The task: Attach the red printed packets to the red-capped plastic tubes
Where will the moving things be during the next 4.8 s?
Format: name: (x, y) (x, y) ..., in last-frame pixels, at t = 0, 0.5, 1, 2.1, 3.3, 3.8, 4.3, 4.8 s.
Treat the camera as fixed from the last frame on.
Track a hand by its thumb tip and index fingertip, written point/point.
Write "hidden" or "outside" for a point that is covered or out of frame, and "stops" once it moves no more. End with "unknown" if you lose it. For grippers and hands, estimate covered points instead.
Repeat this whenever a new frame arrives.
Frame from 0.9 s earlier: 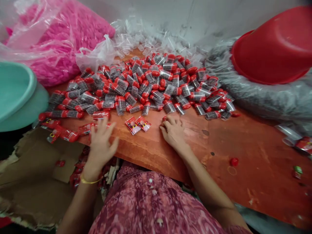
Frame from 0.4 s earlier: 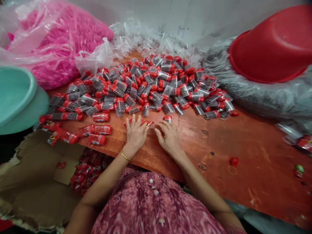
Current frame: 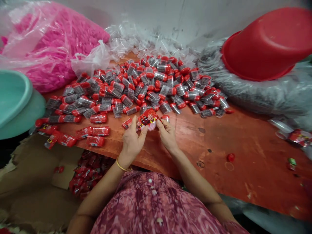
red printed packet: (148, 119) (160, 115) (161, 117) (145, 124) (148, 126) (144, 124) (145, 131) (90, 139)
red-capped plastic tube: (165, 119) hidden hidden (169, 127) (159, 133) (153, 131) (146, 132) (90, 139)
red printed packet: hidden hidden (148, 121) hidden (140, 121) stops
left hand: (149, 126)/(144, 119) (147, 124)/(145, 122) (145, 122)/(144, 116) (146, 118)/(144, 124) (155, 130)/(152, 130) (151, 126)/(149, 123) (153, 136)/(151, 134) (88, 145)/(85, 134)
right hand: (156, 121)/(154, 127) (164, 118)/(162, 125) (162, 120)/(161, 123) (165, 133)/(166, 126) (156, 138)/(157, 127) (152, 137)/(152, 130) (145, 137)/(150, 143) (164, 116)/(163, 111)

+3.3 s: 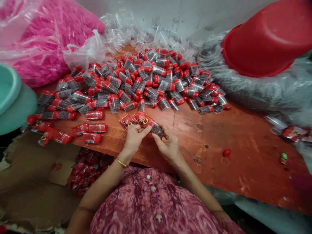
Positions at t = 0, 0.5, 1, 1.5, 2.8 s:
red printed packet: (146, 122) (141, 121) (143, 127) (86, 137) (86, 137)
red-capped plastic tube: (157, 130) (151, 127) (144, 129) (86, 137) (86, 137)
red printed packet: (138, 118) (138, 118) (138, 118) (138, 118) (145, 126)
red-capped plastic tube: hidden hidden hidden (161, 108) (163, 122)
left hand: (153, 127)/(150, 127) (149, 122)/(146, 120) (151, 132)/(149, 131) (84, 142)/(80, 131) (148, 125)/(147, 129)
right hand: (154, 134)/(155, 124) (150, 134)/(150, 126) (142, 134)/(148, 140) (162, 112)/(161, 107) (152, 122)/(153, 132)

